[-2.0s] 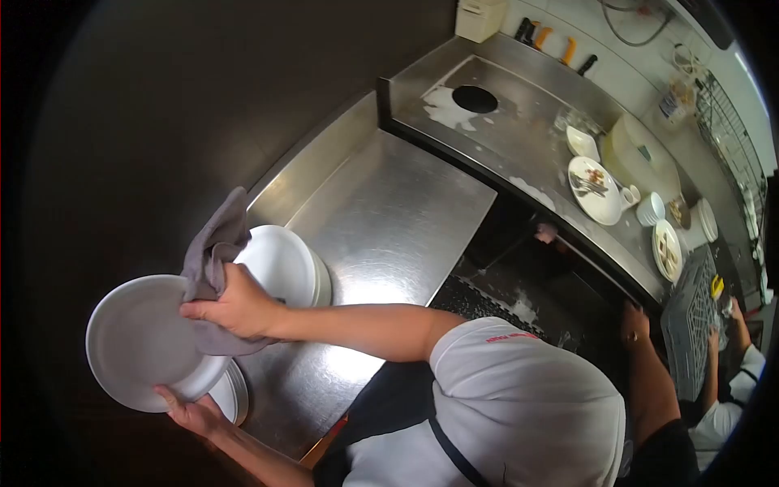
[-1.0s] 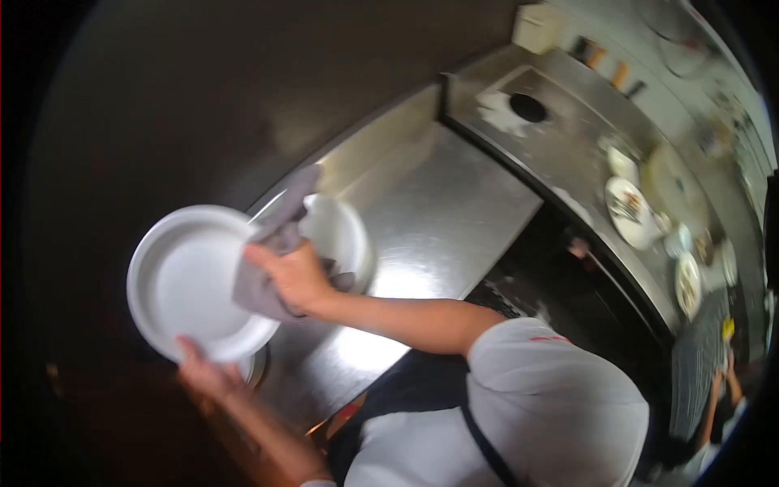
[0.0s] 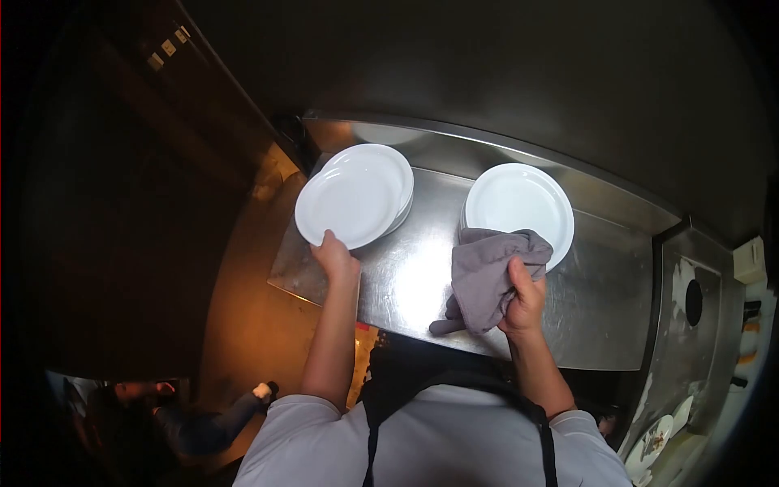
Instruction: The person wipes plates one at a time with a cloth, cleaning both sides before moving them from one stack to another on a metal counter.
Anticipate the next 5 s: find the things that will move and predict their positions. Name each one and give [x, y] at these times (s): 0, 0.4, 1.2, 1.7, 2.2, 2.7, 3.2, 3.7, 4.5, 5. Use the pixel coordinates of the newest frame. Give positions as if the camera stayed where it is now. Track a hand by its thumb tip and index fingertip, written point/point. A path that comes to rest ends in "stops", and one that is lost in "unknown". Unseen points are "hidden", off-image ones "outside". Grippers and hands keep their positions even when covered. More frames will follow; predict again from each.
gray cloth: [491, 274] [561, 252] [567, 200] [513, 209] [563, 189] [512, 219] [544, 203] [562, 225] [622, 188] [618, 152]
white round plate: [348, 202] [361, 186] stops
white round plate: [520, 214] [520, 214] [520, 214] [520, 214] [520, 214] [520, 214] [520, 214] [520, 214] [530, 197] [527, 252]
left hand: [328, 228]/[321, 225] [354, 211]/[323, 212] [494, 251]/[464, 207] [493, 248]/[460, 210] [493, 249]/[469, 215] [517, 272]/[460, 216] [521, 277]/[460, 212] [501, 259]/[466, 206] [513, 178]/[502, 172] [512, 197]/[509, 195]
right hand: [516, 259]/[506, 237] [591, 238]/[588, 223] [540, 217]/[552, 211] [481, 237]/[486, 233] [533, 201]/[541, 195] [477, 241]/[481, 226] [515, 214]/[526, 204] [553, 255]/[562, 227] [613, 191]/[605, 176] [602, 195]/[586, 179]

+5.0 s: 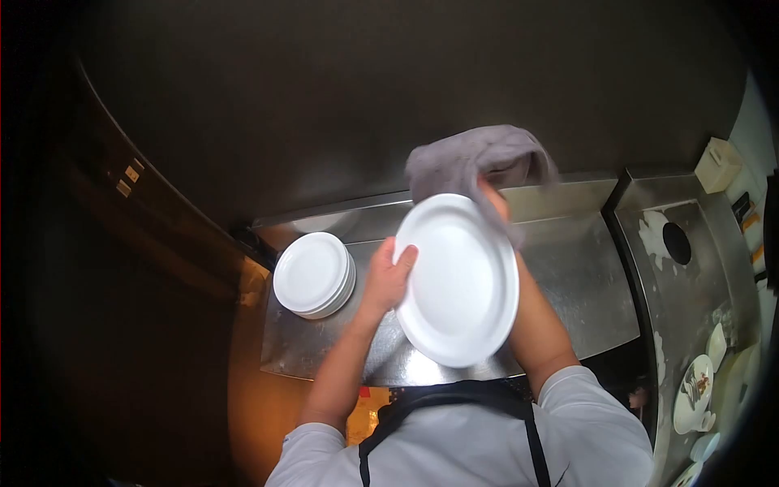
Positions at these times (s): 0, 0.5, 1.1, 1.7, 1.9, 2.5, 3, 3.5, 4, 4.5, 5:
gray cloth: [475, 162] [433, 238] [374, 300] [352, 330] [362, 328] [441, 250] [427, 260] [405, 259] [427, 238] [416, 241] [436, 228]
white round plate: [456, 280] [368, 212] [330, 237] [295, 300] [298, 295] [306, 272] stops
left hand: [404, 241]/[407, 240] [320, 247]/[313, 233] [298, 278]/[296, 270] [274, 322]/[272, 319] [281, 318]/[275, 315] [340, 295]/[308, 289] [425, 293]/[386, 273] [429, 295]/[412, 274] [430, 294]/[394, 274] [438, 301]/[390, 271] [446, 304]/[384, 272]
right hand: [472, 206]/[458, 199] [431, 212]/[437, 198] [349, 303]/[353, 294] [344, 333]/[343, 320] [355, 327]/[354, 316] [423, 242]/[433, 228] [420, 289]/[431, 284] [398, 281]/[408, 274] [412, 255]/[423, 256] [408, 261]/[420, 255] [432, 246]/[441, 223]

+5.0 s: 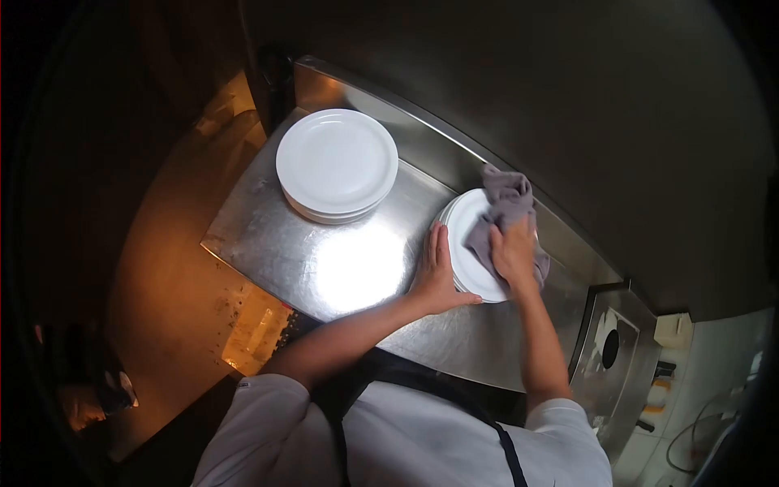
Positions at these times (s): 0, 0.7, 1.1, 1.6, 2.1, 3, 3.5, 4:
gray cloth: [506, 217] [505, 233] [515, 217] [624, 227] [617, 234] [598, 251] [436, 272] [457, 285]
white round plate: [487, 245] [487, 245] [496, 240] [566, 266] [527, 234] [526, 194] [433, 158] [307, 185]
left hand: [477, 297]/[441, 227] [479, 213]/[454, 195] [489, 213]/[470, 187] [549, 225]/[536, 217] [501, 205]/[492, 199] [480, 145]/[481, 133] [370, 179]/[366, 163] [276, 207]/[273, 194]
right hand: [493, 231]/[511, 215] [521, 254]/[542, 240] [539, 245]/[548, 231] [573, 256]/[578, 235] [544, 254]/[550, 232] [594, 247]/[597, 231] [439, 256]/[449, 238] [474, 280]/[473, 256]

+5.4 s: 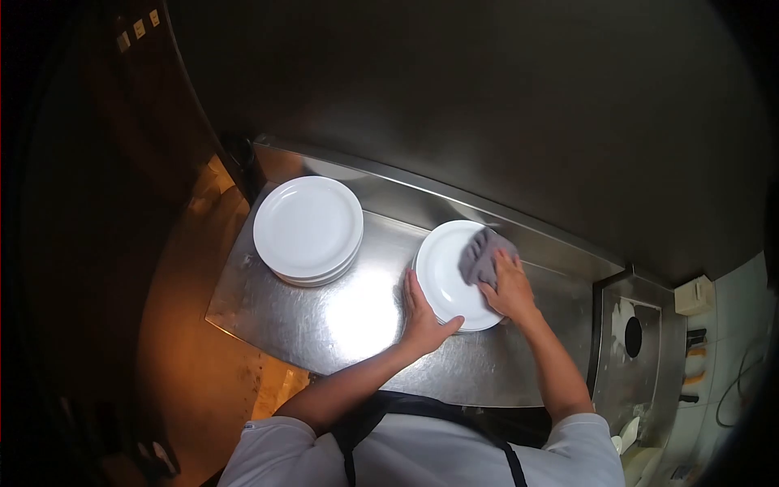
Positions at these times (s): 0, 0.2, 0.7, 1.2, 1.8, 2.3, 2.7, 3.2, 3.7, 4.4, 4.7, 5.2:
gray cloth: [487, 257] [445, 261] [456, 238] [487, 288] [493, 252] [458, 282] [453, 243] [516, 269] [581, 270] [544, 272] [524, 272] [479, 288]
white round plate: [465, 275] [465, 275] [465, 275] [465, 275] [465, 275] [465, 275] [465, 275] [469, 277] [507, 273] [493, 303] [446, 232] [425, 230]
left hand: [459, 318]/[409, 273] [460, 320]/[416, 277] [453, 330]/[445, 313] [452, 329]/[441, 314] [453, 329]/[441, 309] [457, 325]/[427, 288] [461, 326]/[417, 267] [448, 263]/[422, 244] [473, 247]/[459, 236] [447, 267]/[437, 255] [385, 241]/[373, 230] [375, 266]/[373, 242]
right hand: [479, 289]/[493, 255] [441, 296]/[439, 253] [457, 265]/[454, 224] [481, 314]/[498, 290] [487, 269]/[509, 249] [447, 313]/[459, 283] [443, 272]/[458, 240] [503, 293]/[530, 270] [563, 288]/[553, 272] [507, 301]/[480, 272] [503, 271]/[499, 253] [469, 274]/[461, 263]

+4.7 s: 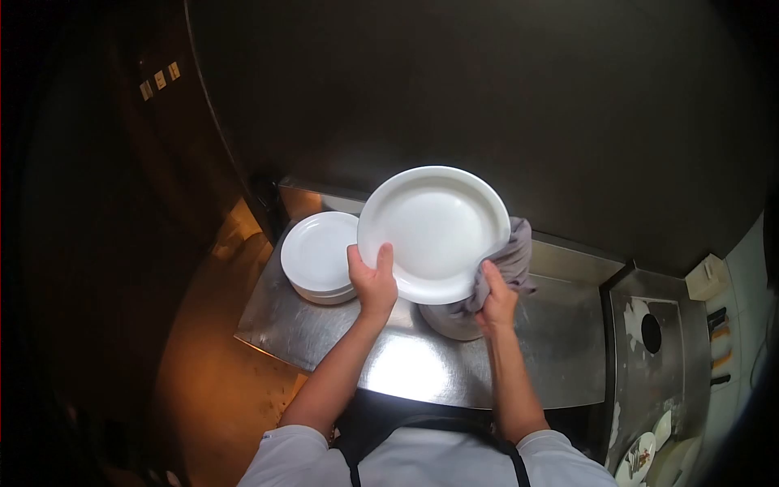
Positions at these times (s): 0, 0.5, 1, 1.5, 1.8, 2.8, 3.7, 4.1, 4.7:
gray cloth: [506, 264] [471, 284] [388, 325] [399, 324] [411, 320] [488, 294] [475, 254] [487, 293] [497, 296]
white round plate: [433, 235] [419, 238] [362, 231] [306, 270] [314, 262] [320, 249] stops
left hand: [386, 243]/[378, 238] [380, 264]/[379, 251] [328, 255]/[328, 246] [289, 290]/[282, 282] [301, 287]/[289, 283] [440, 310]/[415, 283] [454, 317]/[415, 282] [453, 328]/[414, 269] [444, 299]/[423, 263]
right hand: [487, 264]/[484, 253] [460, 272]/[455, 266] [377, 323]/[379, 309] [389, 333]/[392, 317] [402, 328]/[404, 313] [489, 319]/[488, 299] [474, 276]/[478, 260] [496, 313]/[492, 292] [498, 322]/[502, 302]

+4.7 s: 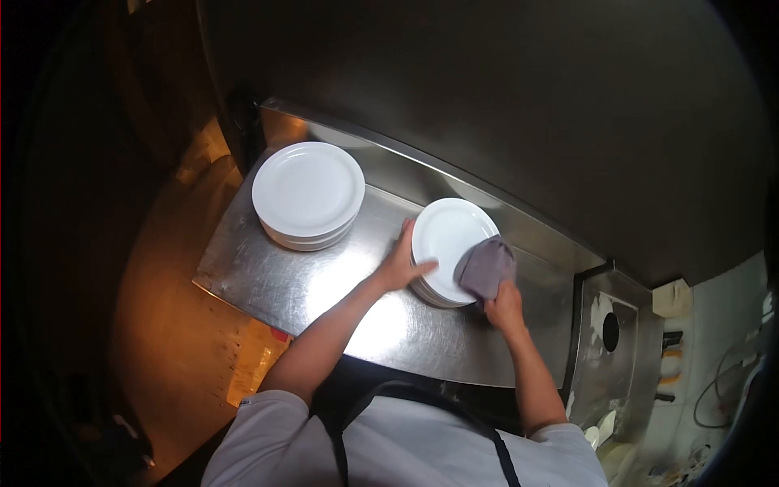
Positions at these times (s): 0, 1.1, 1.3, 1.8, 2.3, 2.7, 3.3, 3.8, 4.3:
gray cloth: [486, 267] [564, 218] [503, 177] [554, 230] [515, 235] [386, 287] [406, 286] [439, 283] [465, 228]
white round plate: [456, 250] [477, 242] [485, 267] [456, 202] [427, 201] [371, 181] [281, 210] [307, 188] [308, 187]
left hand: [436, 264]/[416, 218] [443, 208]/[433, 200] [456, 226]/[451, 219] [397, 197]/[393, 183] [356, 195]/[368, 172] [318, 204]/[322, 194] [261, 232]/[255, 222] [283, 219]/[255, 219] [438, 279]/[404, 237]
right hand: [482, 295]/[490, 274] [553, 240]/[527, 213] [531, 246]/[499, 218] [532, 229]/[531, 210] [491, 234]/[482, 220] [369, 278]/[368, 273] [396, 291]/[392, 281] [438, 283]/[441, 268] [431, 234]/[440, 223]

